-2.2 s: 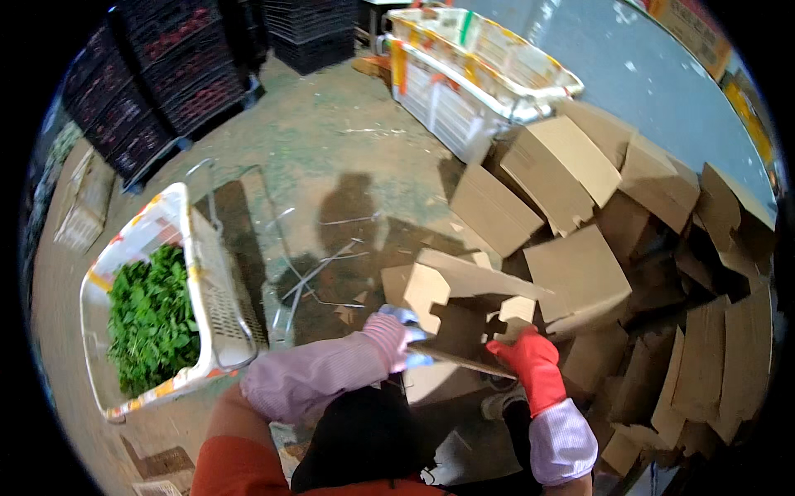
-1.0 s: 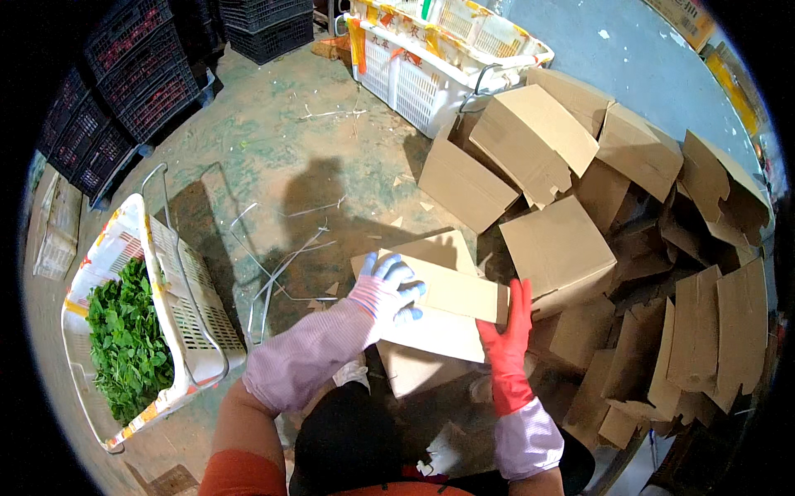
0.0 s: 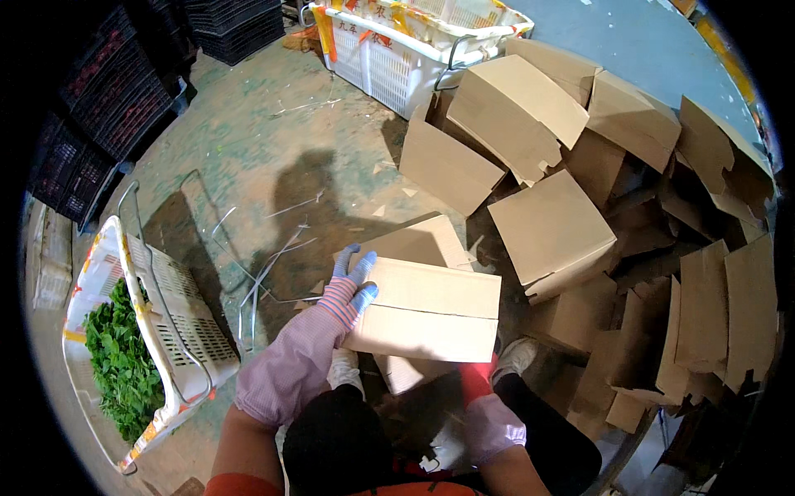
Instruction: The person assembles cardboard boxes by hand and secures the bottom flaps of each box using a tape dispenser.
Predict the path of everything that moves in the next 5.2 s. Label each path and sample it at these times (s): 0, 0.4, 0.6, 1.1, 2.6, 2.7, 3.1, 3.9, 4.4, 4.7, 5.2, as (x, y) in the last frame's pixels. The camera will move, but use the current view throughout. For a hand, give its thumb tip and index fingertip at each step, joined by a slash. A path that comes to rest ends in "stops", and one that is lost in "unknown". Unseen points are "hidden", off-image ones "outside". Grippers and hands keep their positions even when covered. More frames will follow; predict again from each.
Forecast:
brown cardboard box: (425, 310) (428, 314) (430, 318) (429, 316) (438, 319) (438, 317) (424, 317) (433, 313) (448, 311) (451, 313) (440, 313)
blue tape dispenser: hidden (514, 317) (556, 309) (479, 313) (419, 311) (415, 310) (422, 309) (529, 328) (558, 331) (593, 346) (525, 328)
left hand: (372, 291)/(372, 258) (378, 293)/(380, 260) (389, 297)/(390, 262) (398, 292)/(398, 258) (383, 294)/(382, 301) (377, 292)/(380, 295) (386, 322)/(362, 267) (376, 345)/(397, 272) (413, 354)/(443, 283) (409, 355)/(442, 283) (426, 367)/(461, 328)
right hand: (472, 335)/(475, 337) (505, 333)/(509, 330) (575, 321)/(563, 323) (513, 292)/(507, 321) (446, 298)/(456, 309) (442, 299)/(452, 310) (449, 300)/(457, 303) (551, 330)/(560, 329) (584, 334)/(587, 335) (607, 347)/(616, 345) (508, 311)/(524, 307)

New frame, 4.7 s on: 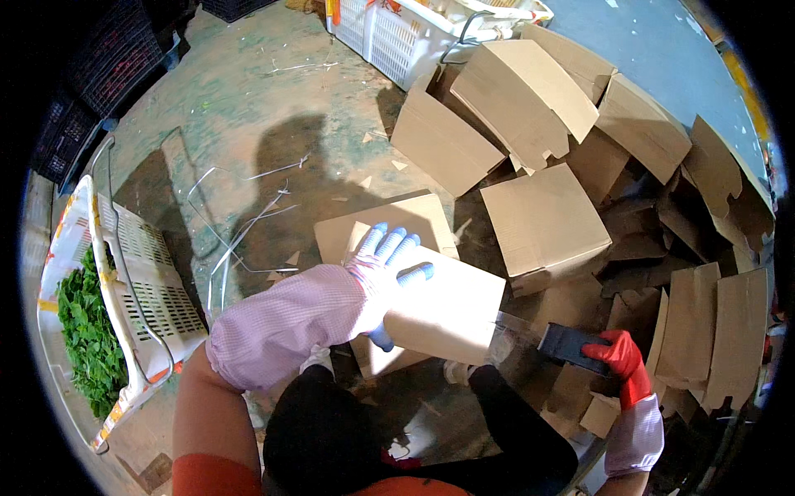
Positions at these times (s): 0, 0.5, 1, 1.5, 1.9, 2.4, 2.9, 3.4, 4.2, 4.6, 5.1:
brown cardboard box: (432, 299) (409, 298) (393, 282) (389, 272) (323, 273) (299, 288) (463, 247) outside stops
blue tape dispenser: (575, 347) (508, 320) (509, 341) (494, 352) (449, 310) (449, 310) (449, 310) (449, 310) (469, 313) (463, 322) (452, 338)
brown cardboard box: (391, 217) (391, 217) (391, 217) (391, 217) (391, 217) (391, 217) (391, 217) (391, 217) (376, 268) (398, 252) (415, 258)
left hand: (384, 342)/(425, 266) (402, 354)/(441, 316) (466, 355)/(464, 338) (473, 357)/(474, 342) (306, 259)/(287, 216) (247, 233)/(255, 230) (282, 243)/(289, 245) (326, 316)/(330, 295) (346, 270)/(347, 263) (414, 269)/(406, 252) (430, 265)/(415, 245)
right hand: (590, 350)/(598, 348) (491, 300)/(506, 298) (505, 311)/(501, 318) (504, 310)/(498, 318) (496, 295)/(485, 291) (409, 300)/(408, 289) (610, 305)/(625, 287) (522, 205)/(521, 207) (443, 332)/(466, 334) (402, 256)/(408, 239) (410, 251)/(416, 230)

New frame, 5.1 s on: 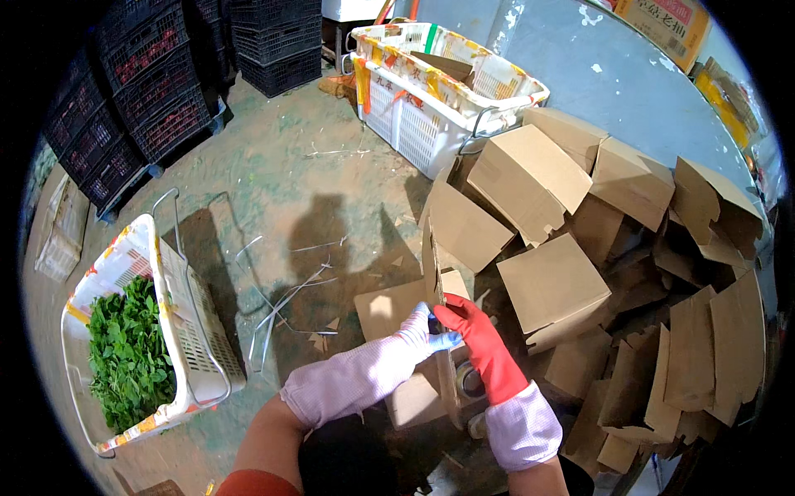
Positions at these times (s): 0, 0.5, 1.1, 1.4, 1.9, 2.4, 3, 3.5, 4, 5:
brown cardboard box: (441, 325) (439, 323) (435, 319) (421, 335) (427, 316) (444, 311) (428, 302) (429, 292) (424, 302) (435, 302)
left hand: (454, 325)/(442, 311) (415, 326)/(406, 319) (407, 297)/(411, 278) (396, 308)/(400, 255) (362, 325)/(337, 291) (412, 329)/(394, 283) (396, 332)/(382, 286) (409, 308)/(400, 293) (442, 323)/(438, 300) (447, 324)/(450, 293)
right hand: (439, 312)/(443, 297) (480, 318)/(491, 289) (510, 308)/(527, 286) (486, 335)/(494, 334) (498, 342)/(504, 341) (474, 341)/(482, 339) (469, 329)/(474, 345) (476, 368)/(470, 335) (445, 350)/(454, 328) (450, 332)/(477, 313)

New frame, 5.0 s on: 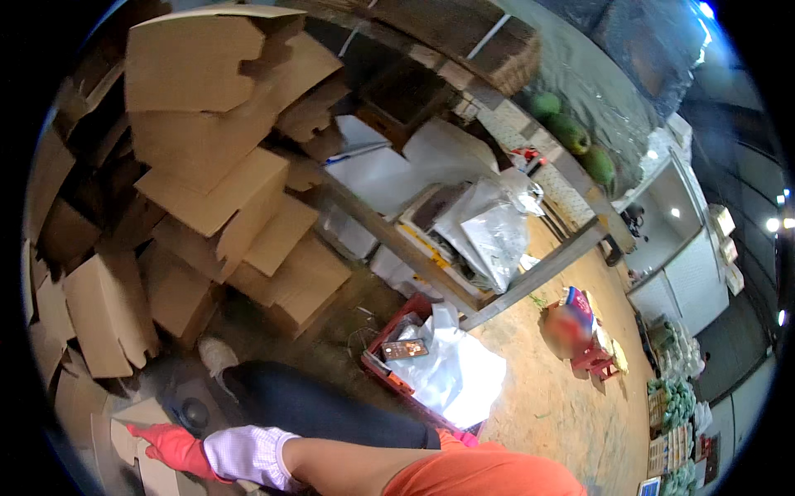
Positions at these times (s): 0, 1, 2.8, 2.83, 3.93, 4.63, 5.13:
blue tape dispenser: (189, 407) hidden (158, 393) (149, 394) (153, 464) (155, 460) (157, 475)
brown cardboard box: (139, 453) outside outside outside outside hidden hidden
left hand: (148, 457)/(124, 447) outside outside/(145, 471) outside/(145, 471) outside/(142, 491) outside/(158, 487) outside
right hand: (155, 453)/(132, 422) (120, 455)/(95, 446) (159, 355)/(162, 366) (150, 353)/(153, 366) (126, 426)/(145, 422) (131, 426)/(147, 424) (129, 444)/(148, 432)

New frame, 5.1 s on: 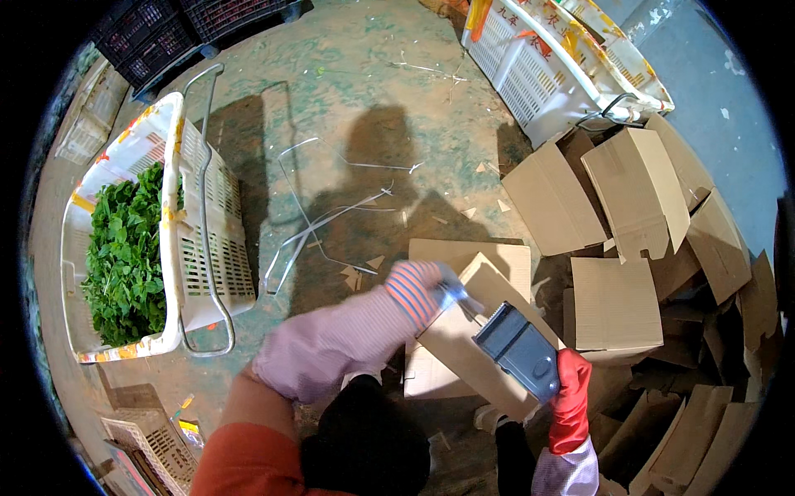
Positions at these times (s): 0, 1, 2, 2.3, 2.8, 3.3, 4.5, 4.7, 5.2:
blue tape dispenser: (518, 351) (517, 341) (535, 362) (530, 362) (528, 357) (528, 357) (549, 389) (544, 381) hidden
brown cardboard box: (482, 337) (480, 328) (516, 353) (520, 345) (512, 341) (508, 338) (508, 345) (506, 343) (492, 336)
left hand: (450, 291)/(455, 290) (425, 286)/(425, 246) (448, 357)/(507, 302) (447, 357)/(502, 303) (442, 359)/(496, 297) (447, 357)/(501, 293) (437, 357)/(501, 301) (433, 358)/(493, 323) (451, 391)/(501, 357)
right hand: (565, 353)/(560, 378) (566, 341)/(548, 361) (569, 359)/(559, 369) (587, 361)/(571, 357) (574, 367)/(562, 339) (586, 351)/(583, 336) (565, 393)/(568, 398) (554, 378)/(552, 391) (544, 352)/(553, 349)

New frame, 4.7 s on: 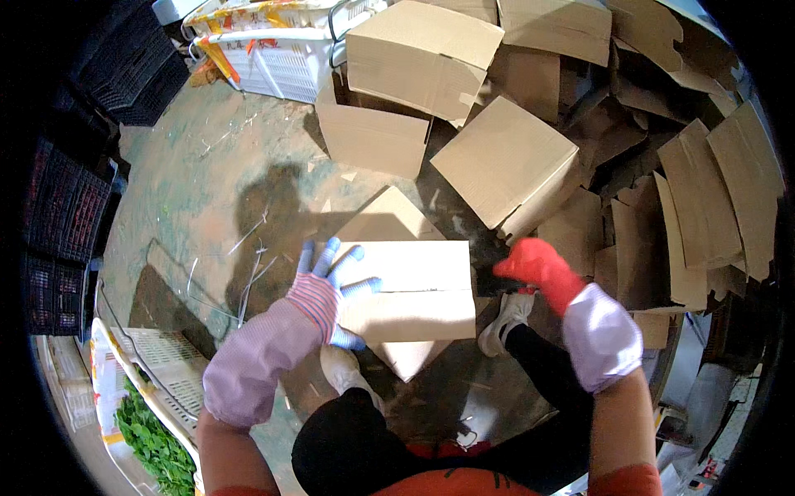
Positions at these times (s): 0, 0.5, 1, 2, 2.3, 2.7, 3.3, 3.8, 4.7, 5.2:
blue tape dispenser: (499, 278) hidden hidden (475, 297) (464, 293) (468, 292) (472, 301) (462, 299) (450, 337) (450, 337)
brown cardboard box: (395, 290) (390, 296) (398, 291) outside outside stops
brown cardboard box: (391, 219) (391, 219) (391, 219) (391, 219) (391, 219) (391, 219) (411, 277) (392, 280) (407, 248) (373, 254)
left hand: (355, 348)/(376, 283) (399, 360)/(411, 302) (345, 291)/(303, 253) (326, 287)/(331, 290) (372, 318)/(359, 317) (373, 319)/(359, 318) (368, 314)/(362, 318) (370, 310)/(363, 305) (339, 268)/(308, 238) (323, 228)/(316, 223)
right hand: (497, 271)/(511, 281) (462, 261)/(474, 249) (464, 250)/(457, 236) outside (443, 294)/(461, 291) (447, 308)/(467, 304) (438, 323)/(459, 315) (440, 323)/(459, 317) (435, 233)/(450, 210) (438, 258)/(465, 192)

